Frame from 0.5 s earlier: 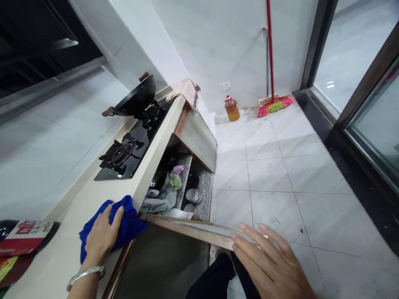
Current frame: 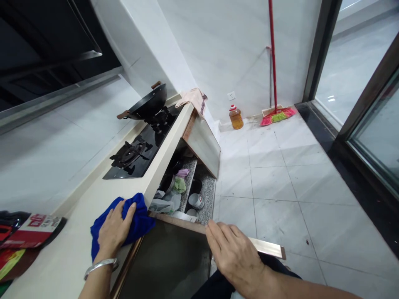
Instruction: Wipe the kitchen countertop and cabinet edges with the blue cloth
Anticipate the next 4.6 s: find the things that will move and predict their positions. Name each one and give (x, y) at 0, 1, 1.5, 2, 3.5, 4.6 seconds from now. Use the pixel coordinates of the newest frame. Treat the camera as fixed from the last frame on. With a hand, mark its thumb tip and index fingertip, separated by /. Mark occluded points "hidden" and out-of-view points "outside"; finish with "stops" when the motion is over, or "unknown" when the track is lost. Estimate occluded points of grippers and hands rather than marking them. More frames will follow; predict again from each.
blue cloth: (122, 224) (124, 197) (123, 208) (123, 222) (114, 237) (116, 234)
gray cabinet door with copper trim: (215, 235) hidden hidden hidden (188, 198) (188, 201)
left hand: (133, 203)/(124, 202) (131, 183)/(127, 183) unknown

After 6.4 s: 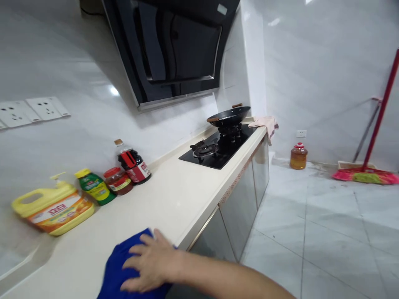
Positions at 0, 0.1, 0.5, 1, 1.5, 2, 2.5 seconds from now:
blue cloth: (136, 267) (166, 239) (214, 184) (175, 197) outside (173, 253) (178, 200)
right hand: (120, 293)/(124, 268) (160, 239)/(161, 225) (208, 173)/(208, 171) (163, 195)/(169, 189) outside (166, 248)/(162, 237) (164, 197)/(179, 188)

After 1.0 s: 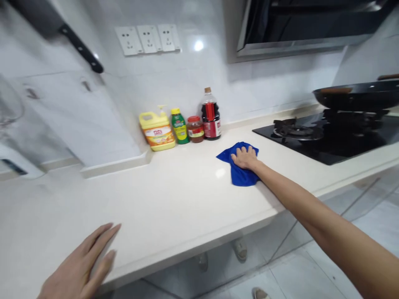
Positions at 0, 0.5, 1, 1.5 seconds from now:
blue cloth: (241, 164) (137, 245) (239, 213) (246, 168)
left hand: (109, 255)/(117, 228) (94, 255)/(94, 223) unknown
right hand: (231, 156)/(236, 153) (102, 244)/(126, 208) (235, 205)/(230, 193) (233, 159)/(249, 157)

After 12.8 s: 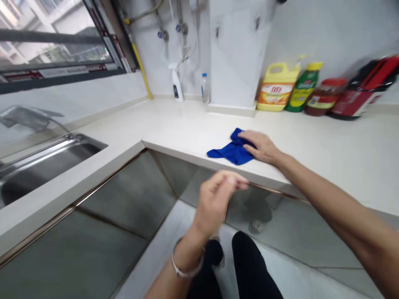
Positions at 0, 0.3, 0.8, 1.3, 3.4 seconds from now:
blue cloth: (236, 149) (264, 153) (347, 184) (221, 134) (295, 108)
left hand: (257, 187)/(273, 202) (215, 131)/(220, 136) (217, 133)/(218, 136) (210, 128)/(210, 126) (204, 132)/(205, 133)
right hand: (257, 137)/(255, 123) (277, 157)/(272, 145) (351, 197)/(346, 173) (216, 136)/(214, 131) (287, 106)/(297, 107)

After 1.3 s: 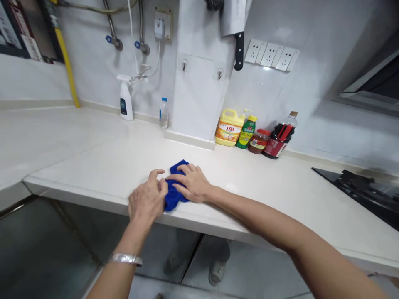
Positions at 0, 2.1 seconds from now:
blue cloth: (176, 184) (236, 155)
left hand: (162, 179)/(162, 173) (152, 181)/(153, 181)
right hand: (171, 189)/(166, 179) (231, 153)/(236, 153)

